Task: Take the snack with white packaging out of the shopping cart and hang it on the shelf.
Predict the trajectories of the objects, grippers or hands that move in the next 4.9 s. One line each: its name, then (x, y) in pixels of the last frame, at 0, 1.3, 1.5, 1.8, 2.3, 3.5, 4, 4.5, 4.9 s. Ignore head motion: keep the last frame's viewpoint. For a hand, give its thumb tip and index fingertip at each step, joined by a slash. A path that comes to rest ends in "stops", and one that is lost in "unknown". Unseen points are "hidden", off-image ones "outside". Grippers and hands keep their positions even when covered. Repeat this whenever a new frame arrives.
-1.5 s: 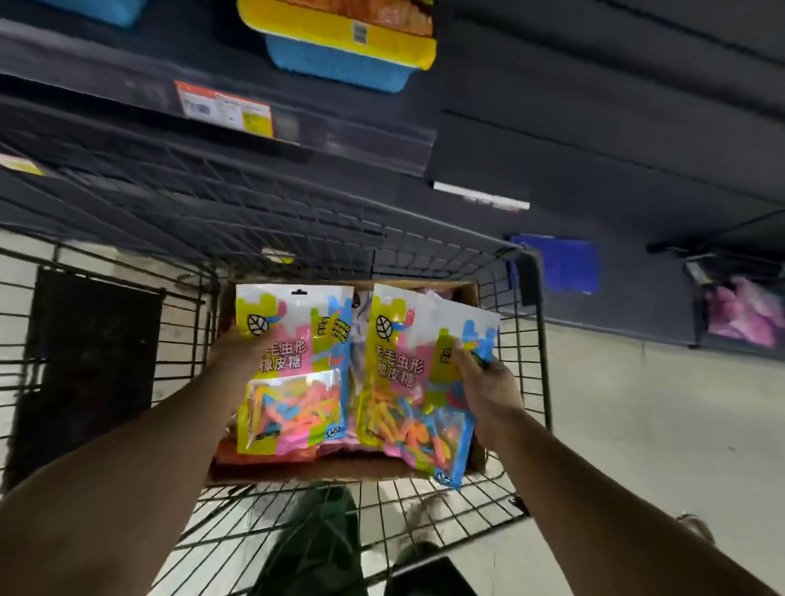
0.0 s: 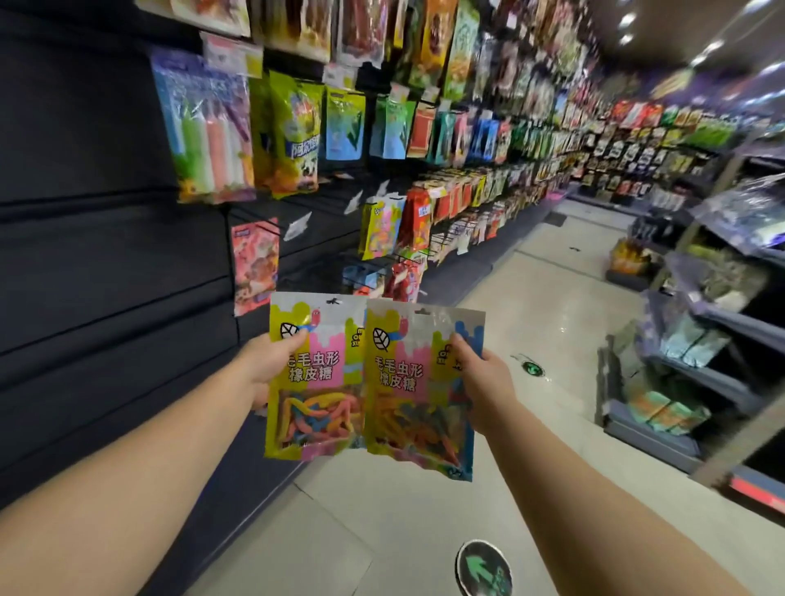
colorful gummy worm bag: (316, 376) (385, 264) (386, 248) (383, 237) (394, 237) (417, 211) (404, 209) (409, 213) hidden
colorful gummy worm bag: (421, 387) (438, 248) (428, 240) (414, 233) (407, 218) hidden hidden hidden hidden
left hand: (309, 327)/(306, 325) (363, 242)/(348, 260) (366, 225)/(350, 246) (363, 221)/(355, 237) (371, 230)/(368, 237) (399, 199)/(390, 212) (390, 212)/(372, 224) (376, 251)/(354, 253) (340, 338)/(313, 354)
right hand: (447, 330)/(443, 348) (446, 220)/(444, 232) (434, 210)/(432, 223) (421, 205)/(421, 214) (406, 200)/(407, 207) (405, 200)/(408, 207) (403, 207)/(408, 209) (379, 244)/(365, 239) (341, 330)/(310, 325)

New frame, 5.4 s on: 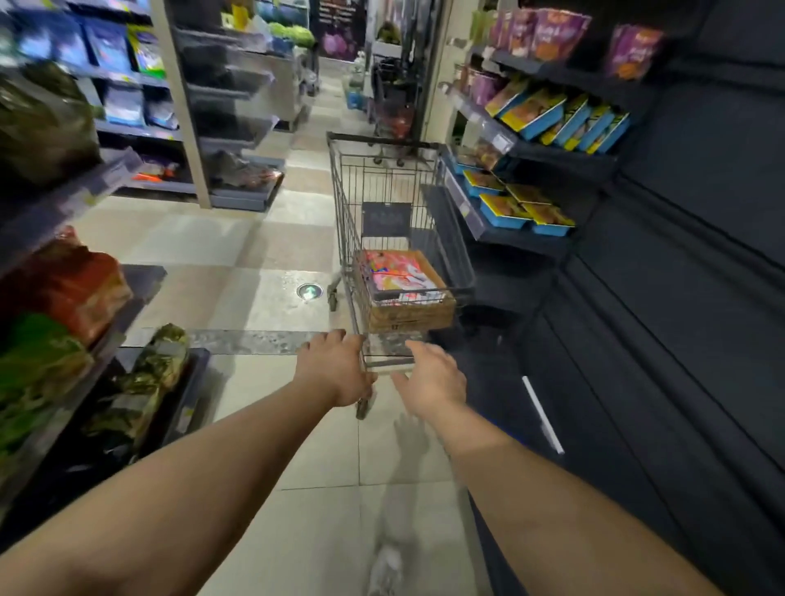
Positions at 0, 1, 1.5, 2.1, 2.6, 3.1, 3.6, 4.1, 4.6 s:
White Rabbit candy bag: hidden hidden hidden hidden (409, 264) (408, 260) (401, 270) (399, 265) (412, 243)
White Rabbit candy bag: hidden hidden hidden (408, 280) (408, 280) (412, 276) (410, 295) (416, 285) (425, 264)
left hand: (378, 371)/(359, 339) (358, 228)/(355, 219) (384, 233)/(390, 224) (403, 241)/(410, 238) (412, 267)/(429, 267) (414, 259)/(414, 265) (409, 286)/(426, 287) (412, 268)/(407, 270) (440, 252)/(452, 251)
right hand: (395, 366)/(407, 343) (394, 231)/(406, 227) (417, 237)/(431, 237) (432, 243)/(441, 250) (420, 265)/(430, 271) (417, 258)/(420, 275) (417, 281)/(413, 281) (422, 273)/(411, 279) (439, 250)/(433, 254)

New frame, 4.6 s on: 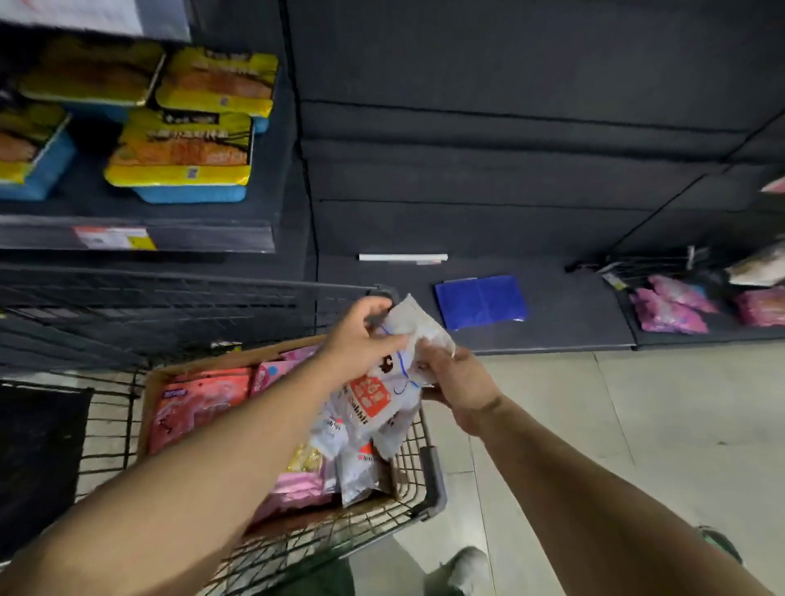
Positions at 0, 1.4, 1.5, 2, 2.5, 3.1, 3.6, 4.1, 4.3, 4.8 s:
White Rabbit candy bag: (395, 412) outside outside outside outside outside outside hidden hidden hidden
White Rabbit candy bag: (380, 375) outside outside outside outside outside outside outside outside outside
left hand: (410, 342)/(398, 313) outside outside outside outside outside outside outside outside outside
right hand: (418, 346)/(406, 359) outside outside outside outside outside outside outside outside outside

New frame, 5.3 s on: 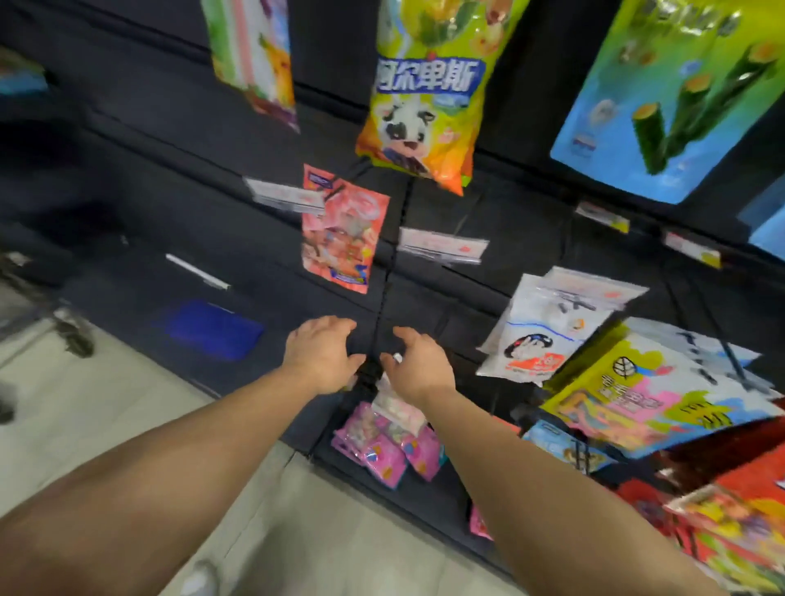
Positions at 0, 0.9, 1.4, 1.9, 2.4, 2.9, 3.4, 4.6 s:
left hand: (367, 350)/(352, 317) outside outside outside outside outside outside outside
right hand: (381, 352)/(393, 327) outside outside outside outside outside outside outside

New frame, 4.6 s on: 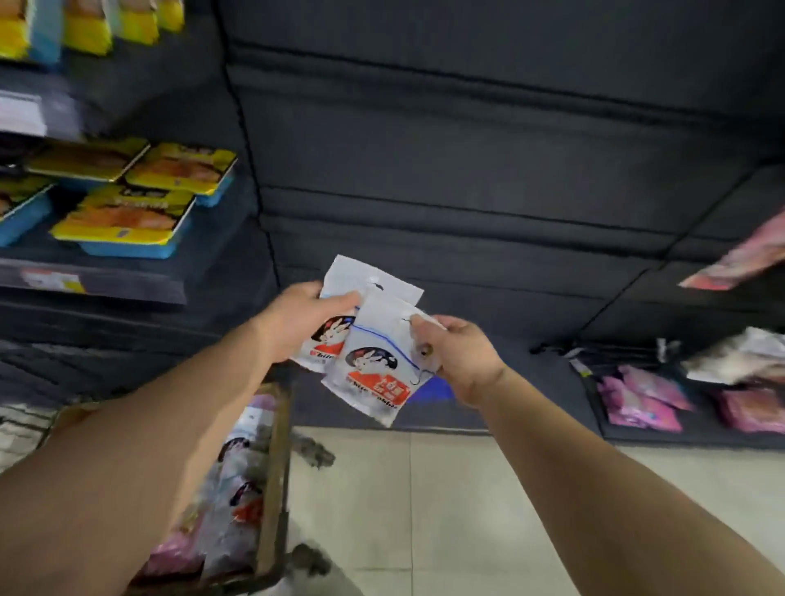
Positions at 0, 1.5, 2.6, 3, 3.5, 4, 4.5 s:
White Rabbit candy bag: (383, 356) outside outside outside hidden hidden hidden
White Rabbit candy bag: (343, 307) outside outside outside outside outside outside
left hand: (360, 301)/(358, 304) outside outside outside outside outside outside
right hand: (411, 323)/(409, 339) outside outside outside outside outside outside

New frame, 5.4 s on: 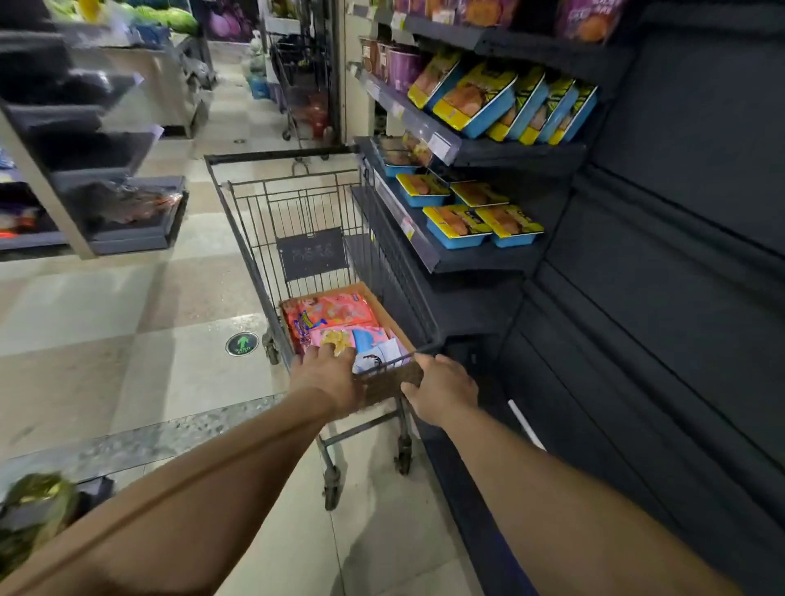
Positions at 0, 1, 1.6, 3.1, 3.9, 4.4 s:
White Rabbit candy bag: hidden hidden hidden (374, 335) outside hidden
White Rabbit candy bag: hidden hidden (358, 364) (358, 319) (630, 536) hidden
left hand: (364, 383)/(351, 349) (353, 329)/(361, 317) (356, 368)/(349, 363) (362, 306)/(358, 315) (686, 512)/(677, 533) unknown
right hand: (402, 381)/(415, 352) (399, 320)/(410, 317) (370, 340)/(380, 337) (391, 325)/(389, 332) outside unknown

